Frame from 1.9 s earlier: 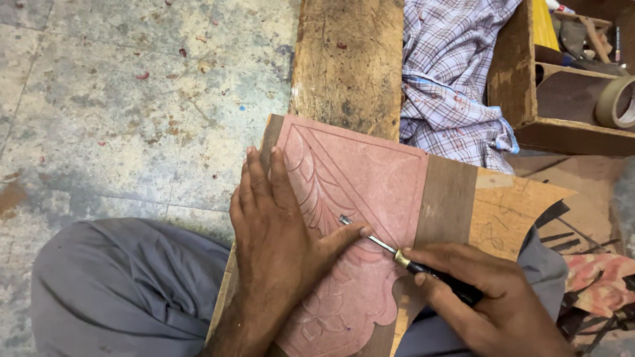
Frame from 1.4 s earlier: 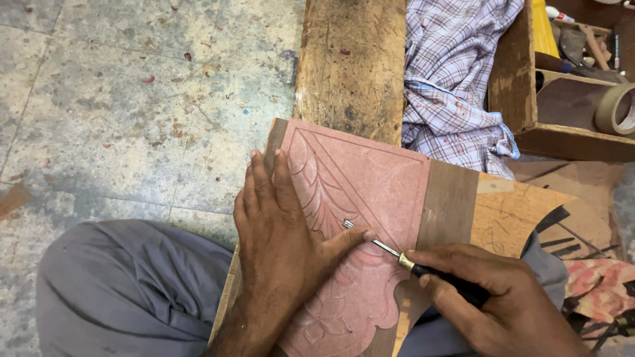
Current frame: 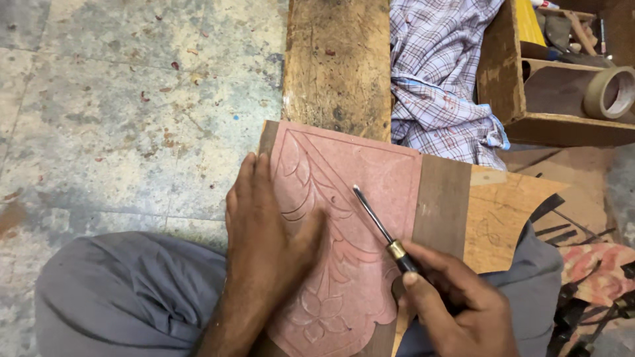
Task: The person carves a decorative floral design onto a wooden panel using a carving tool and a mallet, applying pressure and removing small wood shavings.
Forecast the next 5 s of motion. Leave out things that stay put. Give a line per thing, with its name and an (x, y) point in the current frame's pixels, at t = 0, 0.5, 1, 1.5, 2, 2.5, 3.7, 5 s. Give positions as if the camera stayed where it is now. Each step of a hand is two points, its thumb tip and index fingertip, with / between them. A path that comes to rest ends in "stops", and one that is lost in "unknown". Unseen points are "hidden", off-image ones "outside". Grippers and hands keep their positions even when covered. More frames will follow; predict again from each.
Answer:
black-handled carving gouge: (399, 253) (391, 271) (396, 266) (397, 264) (393, 265) (369, 262) (383, 268) (395, 258)
left hand: (322, 213)/(259, 155) (359, 240)/(272, 153) (360, 239)/(270, 155) (359, 236)/(269, 153) (356, 236)/(270, 154) (347, 231)/(270, 156) (356, 236)/(277, 149) (324, 207)/(273, 142)
right hand: (409, 280)/(405, 248) (407, 300)/(396, 269) (418, 295)/(404, 266) (421, 292)/(407, 265) (414, 291)/(404, 268) (380, 285)/(372, 259) (393, 292)/(388, 267) (407, 285)/(402, 259)

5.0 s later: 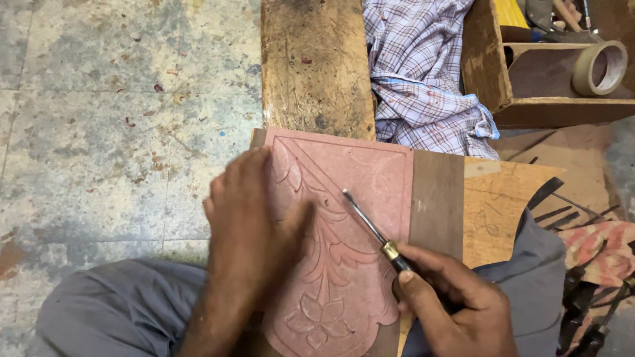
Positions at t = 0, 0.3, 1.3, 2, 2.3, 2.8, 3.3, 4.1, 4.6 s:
black-handled carving gouge: (393, 254) (381, 269) (386, 273) (383, 272) (372, 272) (376, 276) (358, 263) (364, 269) (356, 263)
left hand: (314, 209)/(256, 148) (340, 222)/(271, 144) (352, 240)/(272, 144) (353, 242)/(273, 141) (348, 240)/(272, 144) (350, 243)/(271, 144) (343, 228)/(270, 145) stops
right hand: (407, 282)/(400, 255) (399, 295)/(387, 269) (401, 296)/(388, 268) (399, 300)/(392, 275) (388, 298)/(383, 276) (391, 304)/(386, 279) (368, 289)/(364, 259) (375, 294)/(367, 264) (368, 293)/(362, 262)

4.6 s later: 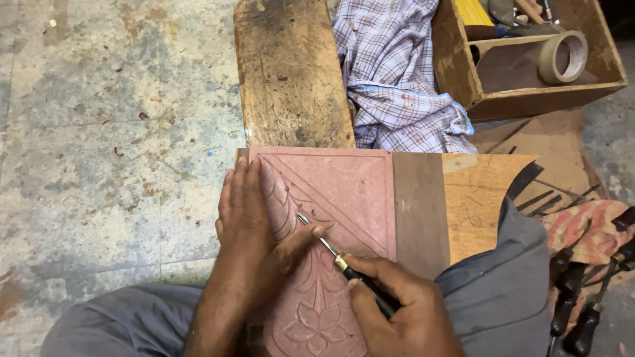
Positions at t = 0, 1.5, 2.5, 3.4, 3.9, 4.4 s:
black-handled carving gouge: (343, 265) (346, 268) (397, 236) (464, 261) (441, 238) (395, 158)
pink carved panel on backing board: (320, 247) (320, 247) (320, 247) (333, 234) (331, 221) (312, 194)
left hand: (325, 233)/(250, 160) (323, 235)/(251, 160) (290, 214)/(256, 161) (253, 197)/(230, 170) (246, 197)/(258, 192) (230, 214)/(237, 212)
right hand: (356, 292)/(349, 263) (355, 287)/(349, 263) (406, 256)/(404, 227) (448, 282)/(453, 282) (423, 261)/(426, 254) (384, 186)/(398, 184)

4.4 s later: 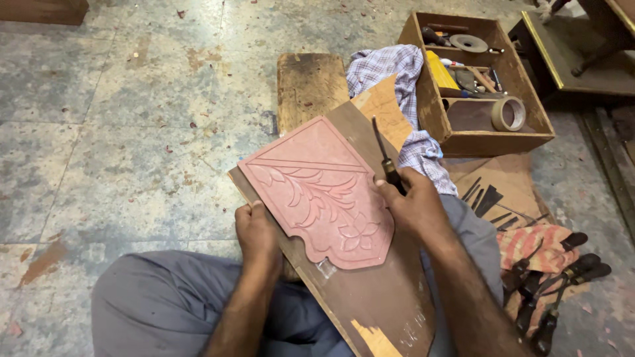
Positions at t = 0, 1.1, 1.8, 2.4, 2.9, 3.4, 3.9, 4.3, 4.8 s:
black-handled carving gouge: (389, 167) (319, 252) (328, 258) (327, 254) (321, 247) (321, 257) (323, 251) (322, 248) (329, 256)
left hand: (257, 201)/(260, 203) (308, 213)/(270, 146) (313, 223)/(272, 147) (313, 221)/(274, 148) (311, 213)/(274, 151) (313, 223)/(274, 149) stops
right hand: (380, 185)/(389, 187) (312, 260)/(315, 233) (327, 268)/(323, 242) (324, 263)/(319, 240) (318, 253)/(315, 235) (319, 267)/(317, 242) (320, 258)/(314, 235) (321, 258)/(315, 233) (328, 266)/(322, 242)

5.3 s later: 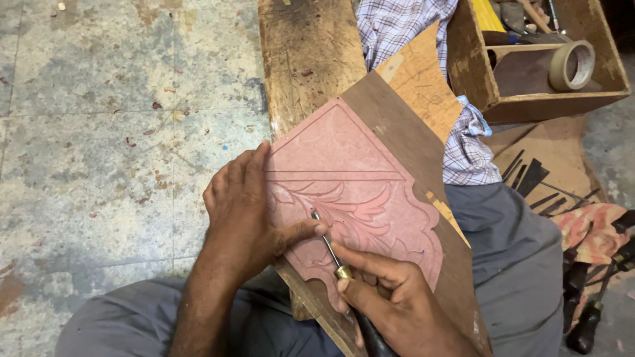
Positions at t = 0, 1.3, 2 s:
left hand: (325, 234)/(260, 144) (327, 249)/(257, 142) (317, 241)/(252, 157)

